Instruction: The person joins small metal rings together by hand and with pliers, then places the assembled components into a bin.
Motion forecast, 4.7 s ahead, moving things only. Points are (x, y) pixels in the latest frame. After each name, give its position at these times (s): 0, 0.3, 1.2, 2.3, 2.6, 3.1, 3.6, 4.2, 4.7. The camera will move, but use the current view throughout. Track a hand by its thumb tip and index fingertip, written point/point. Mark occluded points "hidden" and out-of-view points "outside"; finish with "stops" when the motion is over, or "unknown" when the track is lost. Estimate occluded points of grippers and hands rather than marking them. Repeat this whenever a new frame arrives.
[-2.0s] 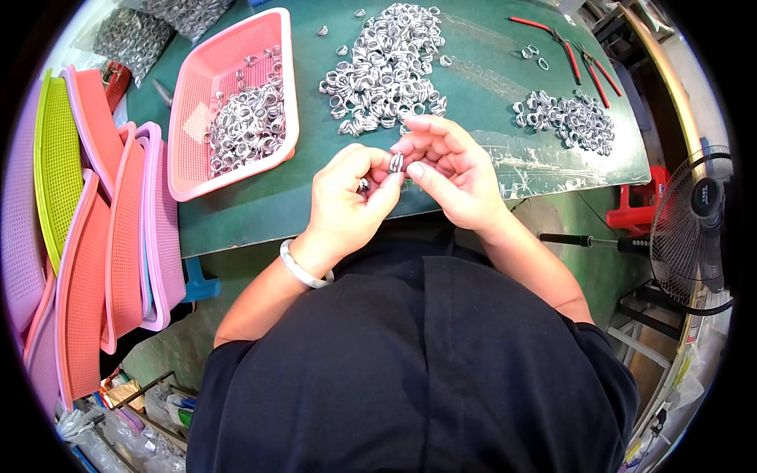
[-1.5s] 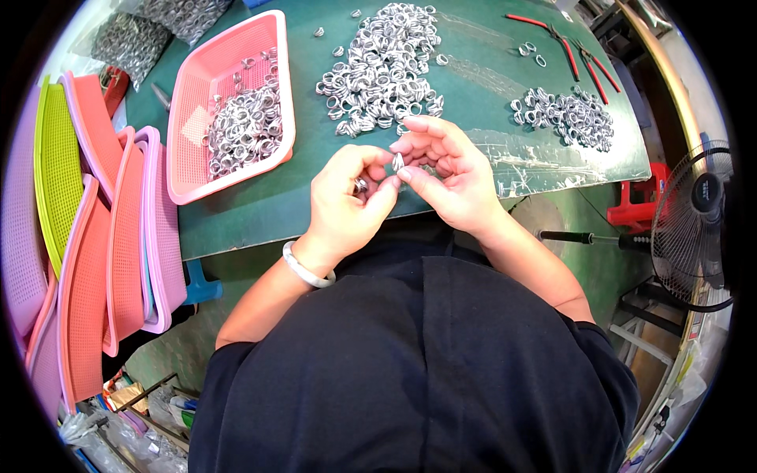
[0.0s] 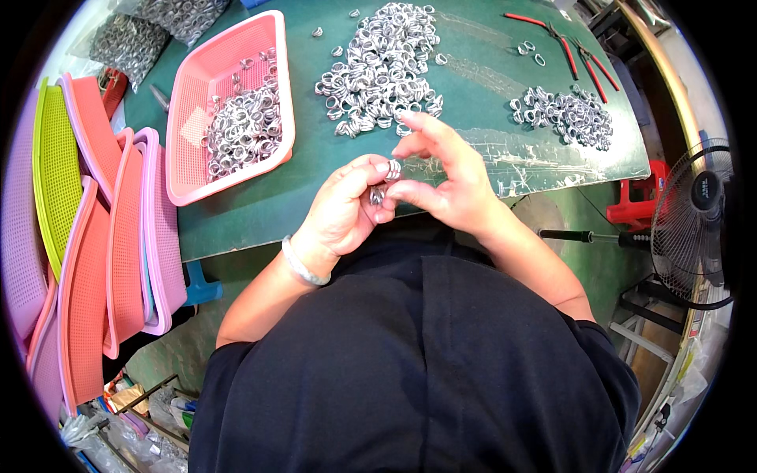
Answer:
handful of silver rings: (376, 195) (371, 188) hidden (364, 183) (369, 188) (378, 197) (374, 194) (370, 191) hidden
ribbed silver ring: (402, 130) (402, 130) (395, 150) (404, 157) (401, 163) (399, 164) (388, 159) hidden hidden
ribbed silver ring: hidden hidden hidden hidden hidden hidden (435, 126) (428, 123) (396, 145)
left hand: (377, 163)/(385, 171) (370, 165)/(374, 164) (396, 159)/(399, 147) (403, 168)/(399, 160) (396, 162)/(402, 161) (391, 160)/(407, 160) (391, 165)/(399, 154) (383, 157)/(389, 157) (394, 152)/(391, 145)
right hand: (399, 181)/(407, 118) (417, 130)/(407, 103) (409, 155)/(408, 115) (412, 168)/(415, 116) (407, 174)/(410, 121) (406, 177)/(409, 124) (429, 145)/(427, 95) (416, 120)/(402, 90) (411, 146)/(402, 105)

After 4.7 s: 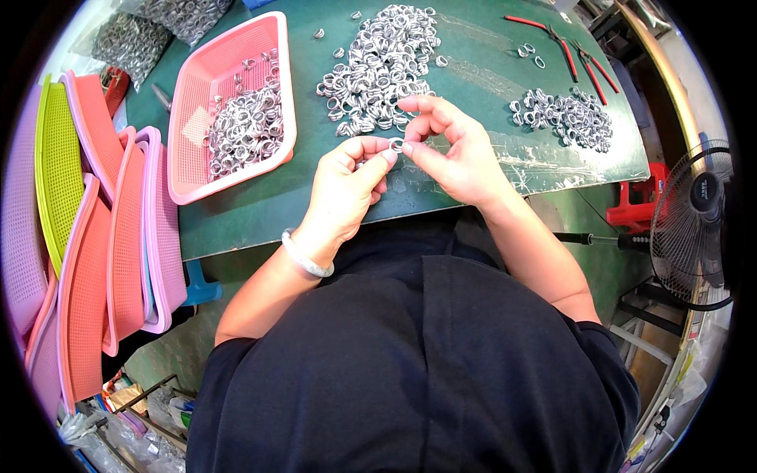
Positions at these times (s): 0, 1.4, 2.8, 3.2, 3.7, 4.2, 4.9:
handful of silver rings: hidden (367, 172) (377, 194) (377, 194) (379, 193) (370, 184) (371, 190)
ribbed silver ring: (396, 145) (401, 154) (404, 164) (400, 165) (400, 168) hidden hidden
left hand: (394, 152)/(392, 146) (403, 170)/(399, 162) (394, 158)/(401, 160) (390, 158)/(403, 165) (388, 157)/(402, 162) (371, 149)/(378, 162) (384, 155)/(388, 153)
right hand: (411, 147)/(402, 106) (412, 156)/(401, 118) (410, 173)/(410, 123) (406, 174)/(407, 120) (412, 171)/(408, 117) (409, 123)/(396, 98) (414, 118)/(403, 93)

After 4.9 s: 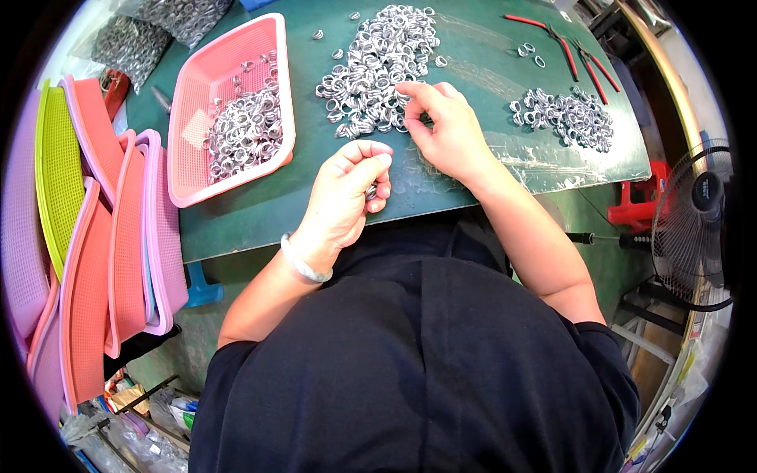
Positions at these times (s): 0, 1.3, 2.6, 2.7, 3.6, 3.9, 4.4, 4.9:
handful of silver rings: (370, 192) (363, 170) (372, 193) (371, 194) (375, 190) (368, 191) (361, 194) hidden
ribbed silver ring: (425, 119) (396, 152) (398, 159) (396, 160) (375, 170) hidden hidden hidden
thin silver ring: hidden (401, 123) (401, 123) (401, 123) (401, 123) (425, 116) (459, 107) (511, 86)
left hand: (383, 157)/(387, 155) (396, 155)/(397, 148) (388, 158)/(396, 157) (389, 158)/(397, 159) (372, 156)/(388, 158) (372, 156)/(381, 167) (371, 162)/(383, 159) (338, 175)/(351, 173)
right hand: (413, 119)/(402, 94) (411, 156)/(410, 111) (404, 173)/(411, 114) (404, 171)/(411, 114) (421, 134)/(407, 103) (413, 131)/(395, 102) (465, 112)/(461, 79) (555, 66)/(550, 53)

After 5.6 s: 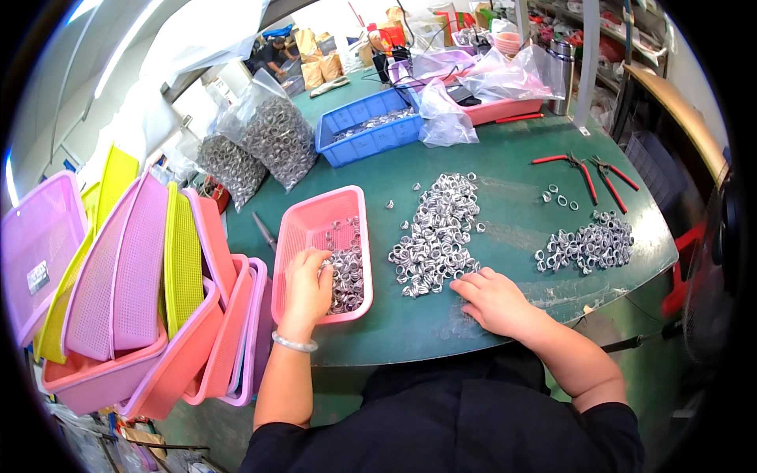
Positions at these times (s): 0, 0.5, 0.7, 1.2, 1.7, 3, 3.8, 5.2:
ribbed silver ring: hidden hidden hidden (462, 283) (450, 295) (444, 306) (442, 311) (421, 323)
left hand: (327, 268)/(328, 257) (436, 298)/(427, 263) (443, 297)/(434, 261) (458, 307)/(453, 288) (448, 301)/(451, 299) (442, 314)/(443, 307) (432, 305)/(447, 302) (427, 308)/(434, 300)
right hand: (468, 307)/(457, 286) (467, 298)/(452, 285) (468, 295)/(453, 279) (467, 278)/(461, 264) (456, 288)/(449, 273) (452, 306)/(449, 280) (449, 317)/(446, 287) (452, 273)/(444, 252)

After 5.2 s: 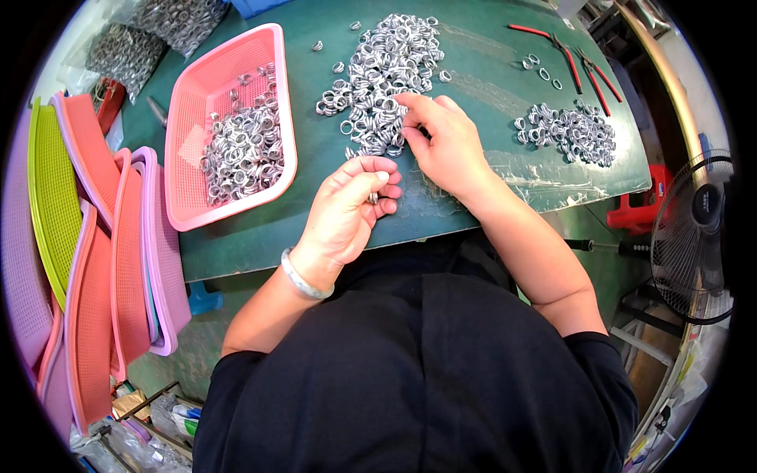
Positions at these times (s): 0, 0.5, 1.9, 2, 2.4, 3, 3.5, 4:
ribbed silver ring: hidden (398, 154) (407, 167) (402, 169) (398, 174) (391, 174) (376, 191) hidden
left hand: (381, 175)/(388, 164) (397, 167)/(401, 153) (401, 175)/(402, 160) (394, 169)/(400, 160) (391, 166)/(408, 169) (376, 168)/(385, 172) (377, 175)/(385, 169) (386, 171)/(391, 166)
right hand: (411, 129)/(402, 100) (413, 162)/(411, 120) (416, 179)/(424, 130) (417, 180)/(423, 131) (414, 183)/(415, 137) (431, 134)/(425, 102) (419, 116)/(402, 90) (427, 119)/(414, 93)

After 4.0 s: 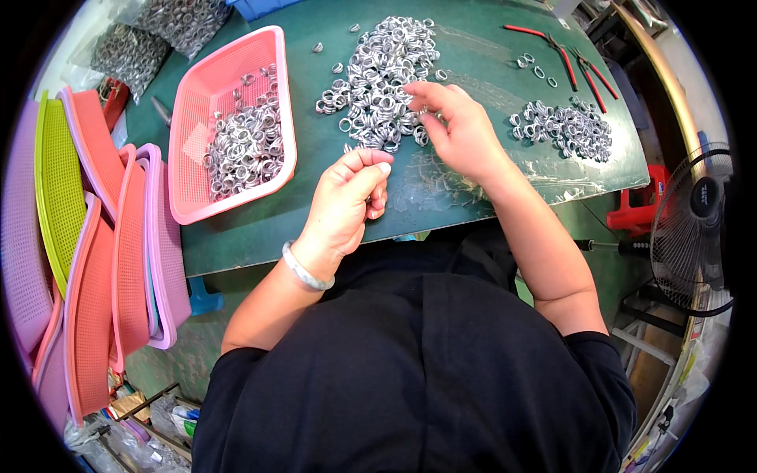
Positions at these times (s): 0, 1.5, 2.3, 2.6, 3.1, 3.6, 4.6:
interlocked silver rings: (421, 136) (396, 155) (397, 166) (398, 169) (399, 170) (398, 172) (402, 177)
left hand: (383, 166)/(389, 162) (394, 171)/(388, 168) (392, 177)/(384, 178) (391, 180)/(383, 179) (391, 178)/(385, 186) (388, 176)/(384, 189) (393, 192)/(386, 189)
right hand: (424, 116)/(411, 91) (408, 147)/(400, 123) (408, 160)/(399, 134) (409, 169)/(398, 140) (404, 185)/(395, 140) (404, 185)/(393, 144) (417, 176)/(407, 143)

